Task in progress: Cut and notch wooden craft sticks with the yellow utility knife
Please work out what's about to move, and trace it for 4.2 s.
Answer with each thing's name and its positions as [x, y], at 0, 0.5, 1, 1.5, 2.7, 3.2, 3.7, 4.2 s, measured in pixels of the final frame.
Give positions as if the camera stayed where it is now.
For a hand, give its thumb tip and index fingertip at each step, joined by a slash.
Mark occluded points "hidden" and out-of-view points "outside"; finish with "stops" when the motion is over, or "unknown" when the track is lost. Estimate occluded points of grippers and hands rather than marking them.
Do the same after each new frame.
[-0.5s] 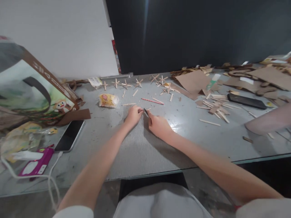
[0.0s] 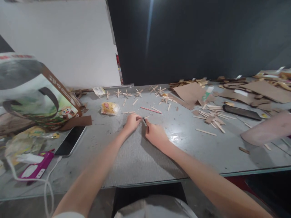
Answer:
yellow and black utility knife: [145, 122] [148, 121] [146, 122] [146, 123] [158, 110] [158, 110] [155, 112] [159, 110]
wooden craft stick: [143, 118] [142, 118] [144, 118] [144, 118] [148, 118] [147, 118] [142, 112] [150, 120]
left hand: [141, 119]/[142, 120] [141, 119]/[143, 120] [142, 119]/[143, 120] [142, 119]/[143, 120] [147, 116]/[147, 121] [153, 119]/[151, 119] [146, 114]/[146, 116] [150, 121]/[150, 124]
right hand: [148, 129]/[146, 120] [150, 127]/[148, 118] [149, 128]/[147, 119] [149, 129]/[147, 119] [153, 115]/[157, 122] [153, 114]/[156, 121] [152, 116]/[153, 121] [152, 114]/[156, 119]

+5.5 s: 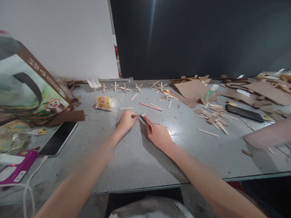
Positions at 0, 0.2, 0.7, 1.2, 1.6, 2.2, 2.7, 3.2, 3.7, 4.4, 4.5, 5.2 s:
yellow and black utility knife: [144, 120] [143, 120] [144, 120] [142, 119] [141, 118] [141, 119] [140, 119] [144, 117] [154, 112] [158, 109] [157, 109] [159, 108]
wooden craft stick: [140, 115] [140, 115] [140, 115] [140, 115] [140, 115] [140, 115] [140, 115] [139, 116] [143, 115] [147, 115] stops
left hand: [138, 117]/[140, 119] [138, 117]/[139, 118] [138, 117]/[140, 118] [138, 117]/[139, 118] [137, 117]/[139, 118] [137, 118]/[140, 118] [137, 118]/[139, 118] [137, 117]/[139, 118] [141, 117]/[140, 117] [145, 113]/[148, 118] [149, 116]/[148, 120] [144, 113]/[144, 116]
right hand: [147, 126]/[144, 117] [148, 126]/[144, 117] [147, 127]/[144, 117] [147, 129]/[142, 117] [146, 128]/[142, 117] [146, 129]/[142, 117] [145, 129]/[142, 117] [148, 126]/[146, 114] [150, 115]/[150, 119] [152, 113]/[158, 119] stops

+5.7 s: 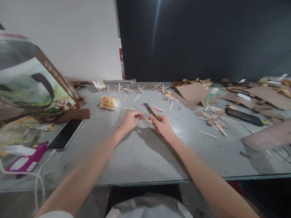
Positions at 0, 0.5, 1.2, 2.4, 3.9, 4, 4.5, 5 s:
yellow and black utility knife: [152, 113] [157, 114] [160, 111] [145, 120] [143, 120] stops
left hand: [144, 116]/[144, 119] [152, 122]/[149, 122] [141, 118]/[143, 119] stops
right hand: [148, 115]/[153, 122] [148, 118]/[152, 118] [155, 117]/[157, 116] [149, 127]/[145, 118] [147, 129]/[145, 118] stops

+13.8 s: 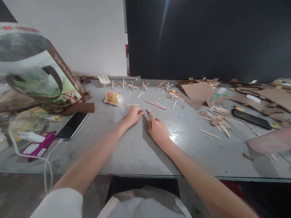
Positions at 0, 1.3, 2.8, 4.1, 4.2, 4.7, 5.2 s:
yellow and black utility knife: [148, 114] [167, 104] [148, 116] [145, 115] stops
wooden craft stick: [146, 111] [154, 111] [145, 112] stops
left hand: [143, 113]/[144, 115] [154, 110]/[154, 113] [142, 114]/[143, 114] stops
right hand: [151, 123]/[149, 112] [161, 107]/[162, 113] [151, 123]/[148, 114] [148, 124]/[147, 113] stops

